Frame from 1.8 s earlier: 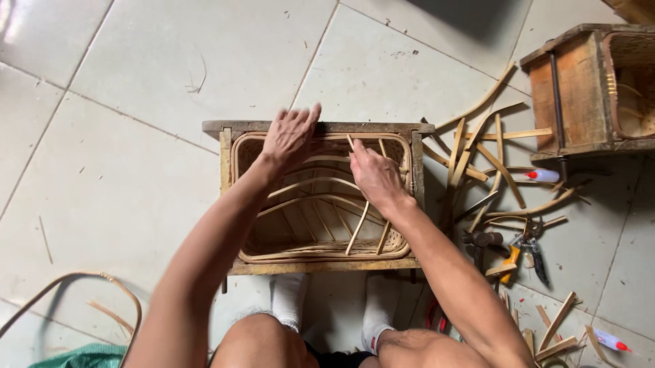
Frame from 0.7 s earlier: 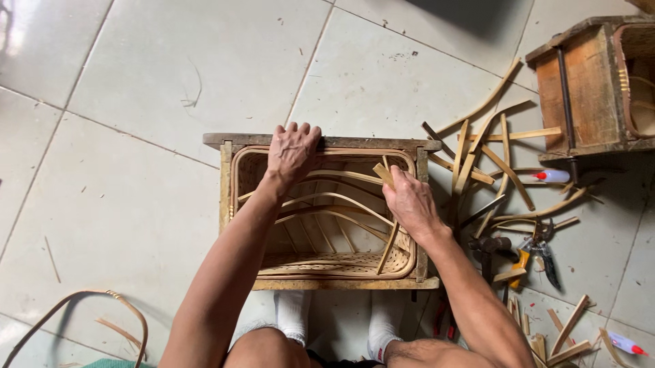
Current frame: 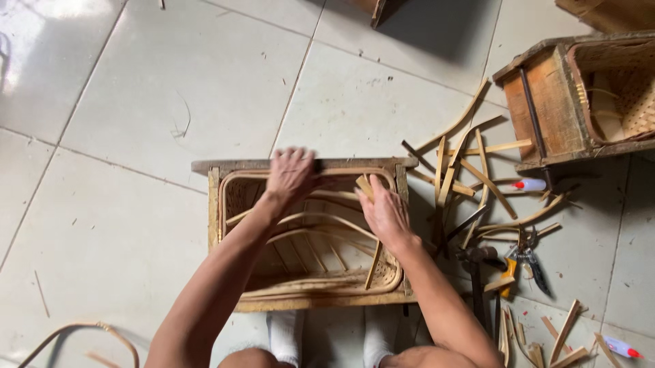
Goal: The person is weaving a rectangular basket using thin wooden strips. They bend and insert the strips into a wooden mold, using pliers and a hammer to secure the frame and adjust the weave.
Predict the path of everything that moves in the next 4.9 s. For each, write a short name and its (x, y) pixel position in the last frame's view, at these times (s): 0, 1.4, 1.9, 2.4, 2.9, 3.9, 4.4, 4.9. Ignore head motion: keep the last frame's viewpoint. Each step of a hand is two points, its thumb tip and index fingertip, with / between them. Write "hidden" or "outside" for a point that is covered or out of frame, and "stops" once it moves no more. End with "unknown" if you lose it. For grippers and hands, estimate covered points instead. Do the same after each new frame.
wooden mold with woven basket: (309, 233) (310, 229) (305, 228) (307, 234) (306, 235) (298, 242) (306, 252) (306, 252)
bunch of flat bamboo brace strips: (365, 187) (313, 201) (324, 206) (323, 198) (312, 259) (458, 211) stops
bent rattan rim strip: (317, 290) (317, 290) (317, 290) (317, 290) (317, 290) (372, 291) (360, 318) (319, 319)
left hand: (327, 178)/(307, 157) (232, 260)/(203, 239) (233, 260)/(199, 239) (235, 262)/(208, 241) (230, 262)/(196, 238) (224, 251)/(214, 239) (133, 242)/(126, 225) (109, 333)/(147, 303)
right hand: (367, 193)/(370, 182) (356, 190)/(350, 188) (369, 218)/(354, 205) (352, 214)/(354, 212) (357, 249)/(349, 243) (332, 172)/(336, 161) (324, 158)/(325, 147) (321, 122)/(320, 121)

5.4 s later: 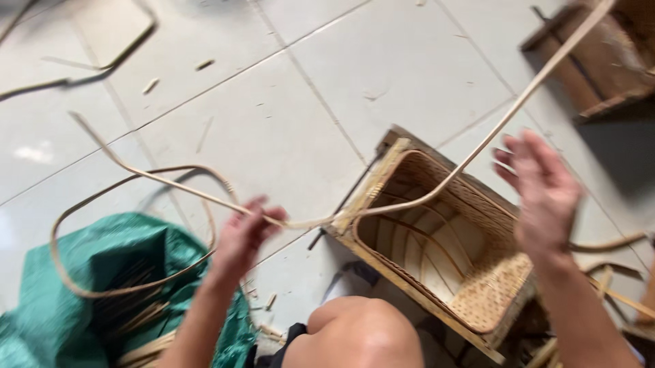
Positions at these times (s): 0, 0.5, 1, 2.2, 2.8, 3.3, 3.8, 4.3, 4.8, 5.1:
bent rattan rim strip: (343, 217) (80, 96) outside outside hidden hidden hidden hidden hidden hidden
rattan hoop: (141, 230) (141, 230) (170, 193) (217, 61) stops
long pale rattan strip: hidden hidden hidden (160, 255) (187, 281) (404, 228) (482, 290) outside outside outside
left hand: (253, 207)/(262, 199) (54, 168)/(29, 171) (128, 238)/(127, 239) (157, 261)/(156, 257) (303, 240)/(295, 234) (241, 264)/(255, 258) (247, 214)/(260, 223) (260, 132)/(244, 104) (481, 207)/(512, 177) (328, 192)/(332, 196)
right hand: (524, 150)/(520, 135) (522, 178)/(522, 161) (460, 221)/(456, 195) (480, 198)/(479, 191) (383, 246)/(372, 228) (636, 197)/(621, 190) (590, 204)/(585, 205) (631, 254)/(594, 249) (652, 265)/(627, 245) (564, 321)/(568, 297)

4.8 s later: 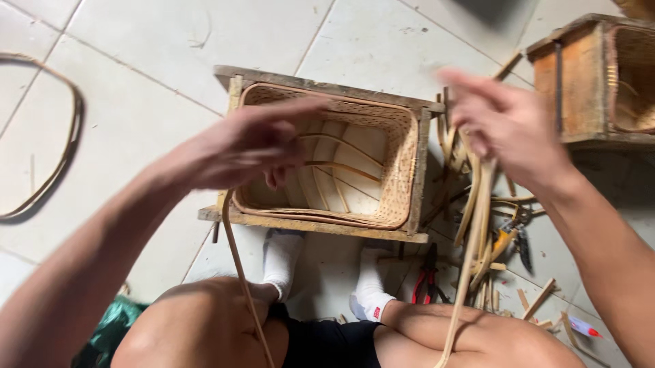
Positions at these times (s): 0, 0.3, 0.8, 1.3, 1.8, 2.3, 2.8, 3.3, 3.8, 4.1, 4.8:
wooden mold with woven basket: (325, 155) (325, 155) (315, 162) (316, 132) (328, 131) (328, 131) (344, 128) (339, 130) (342, 150) stops
long pale rattan strip: (458, 302) (436, 306) (374, 288) (328, 275) (323, 285) (329, 202) (327, 220) (317, 218) (329, 234) (331, 245) (323, 242)
left hand: (284, 150)/(304, 101) (183, 216)/(200, 213) (233, 237)/(241, 232) (213, 115)/(227, 118) (210, 128)/(191, 107) (266, 10)/outside (284, 122)/(283, 81) (288, 126)/(283, 88) (280, 173)/(277, 133) (313, 233)/(291, 231) (381, 259)/(383, 247)
right hand: (464, 99)/(448, 91) (460, 183)/(459, 158) (407, 86)/(408, 80) (425, 158)/(430, 156) (468, 194)/(479, 179) (487, 114)/(500, 91) (431, 114)/(454, 95) (383, 114)/(396, 92) (395, 136)/(408, 107) (389, 145)/(401, 117) (388, 145)/(404, 116)

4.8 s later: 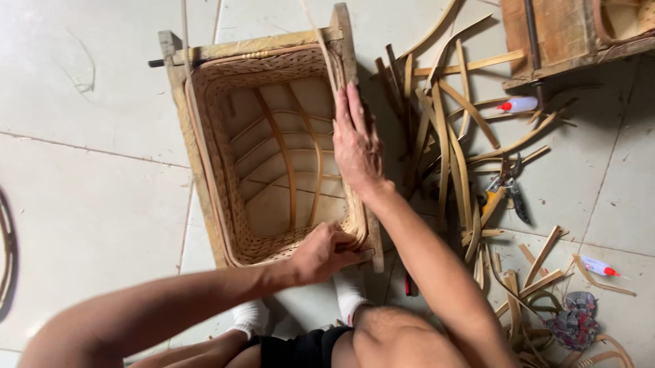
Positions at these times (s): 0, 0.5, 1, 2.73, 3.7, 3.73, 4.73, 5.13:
long pale rattan strip: (287, 260) (298, 256) (303, 258) (300, 257) (316, 250) (317, 249) (295, 257) (292, 256)
left hand: (355, 259)/(357, 242) (334, 223)/(329, 227) (283, 49)/(273, 54) (241, 74)/(197, 38) (204, 127)/(176, 80) (204, 129)/(175, 82) (214, 160)/(178, 125) (236, 166)/(168, 147)
right hand: (335, 126)/(340, 89) (333, 128)/(334, 91) (339, 131)/(342, 93) (274, 185)/(278, 167) (252, 264)/(260, 260) (258, 260)/(267, 259) (239, 68)/(249, 70) (251, 73)/(261, 73)

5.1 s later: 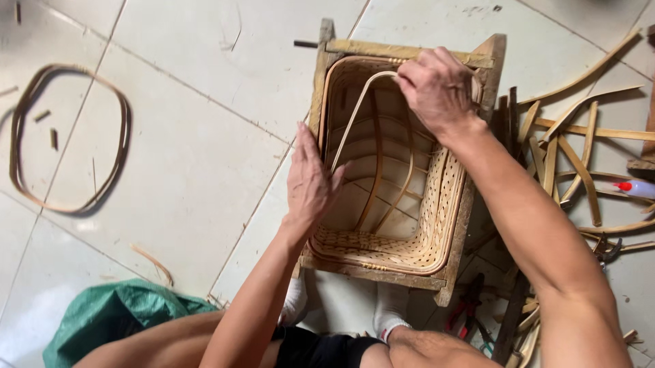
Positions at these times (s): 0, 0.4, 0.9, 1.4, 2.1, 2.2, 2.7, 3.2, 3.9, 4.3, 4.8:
long pale rattan strip: (370, 263) (371, 268) (373, 265) (373, 266) (385, 264) (381, 262) (361, 255) (355, 255) (376, 259) (425, 249) (367, 263)
hammer: (512, 312) (512, 312) (512, 312) (512, 312) (512, 312) (512, 312) (512, 312) (590, 333) (511, 332) (331, 256) (385, 239)
left hand: (346, 160)/(297, 126) (340, 85)/(299, 70) (333, 89)/(316, 87) (331, 91)/(315, 93) (328, 87)/(312, 88) (327, 86)/(312, 87) (329, 87)/(314, 90) (320, 86)/(311, 85) (333, 84)/(316, 86) (329, 80)/(314, 79) (335, 84)/(317, 81)
right hand: (390, 76)/(398, 79) (359, 64)/(370, 73) (373, 67)/(385, 58) (477, 187)/(489, 170) (306, 243)/(324, 241) (303, 245)/(319, 241) (572, 322)/(574, 317) (500, 305)/(521, 300) (509, 320)/(506, 309) (334, 257)/(329, 228) (397, 246)/(389, 223)

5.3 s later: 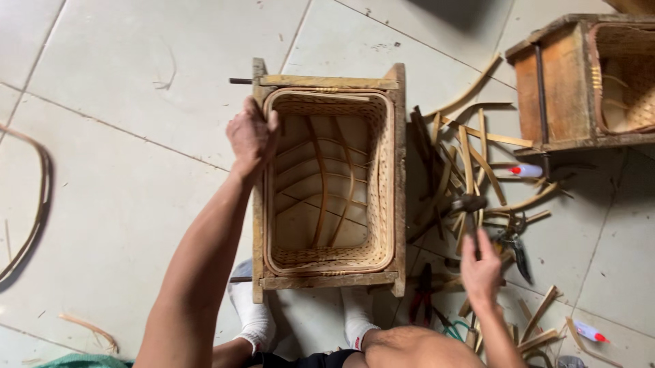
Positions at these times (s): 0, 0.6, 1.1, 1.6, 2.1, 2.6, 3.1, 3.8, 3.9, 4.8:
hammer: (473, 233) (443, 251) (450, 268) stops
yellow and black pruning shears: (512, 248) (512, 248) (512, 248) (512, 248) (512, 248) (512, 248) (503, 250) (622, 241) (619, 232) (354, 164)
left hand: (270, 114)/(259, 115) (265, 122)/(251, 122) (264, 125)/(252, 124) (272, 119)/(246, 107) (323, 101)/(331, 95) (321, 105)/(319, 105) (319, 105)/(317, 106) (330, 95)/(330, 93) (327, 96)/(328, 93) (324, 103)/(333, 95)
right hand: (467, 239)/(477, 228) (447, 225)/(452, 217) (357, 103)/(363, 103) (359, 97)/(366, 98) (361, 97)/(368, 99) (412, 153)/(416, 144) (492, 250)/(526, 250) (612, 239)/(639, 225) (615, 229)/(621, 207) (341, 170)/(345, 172)

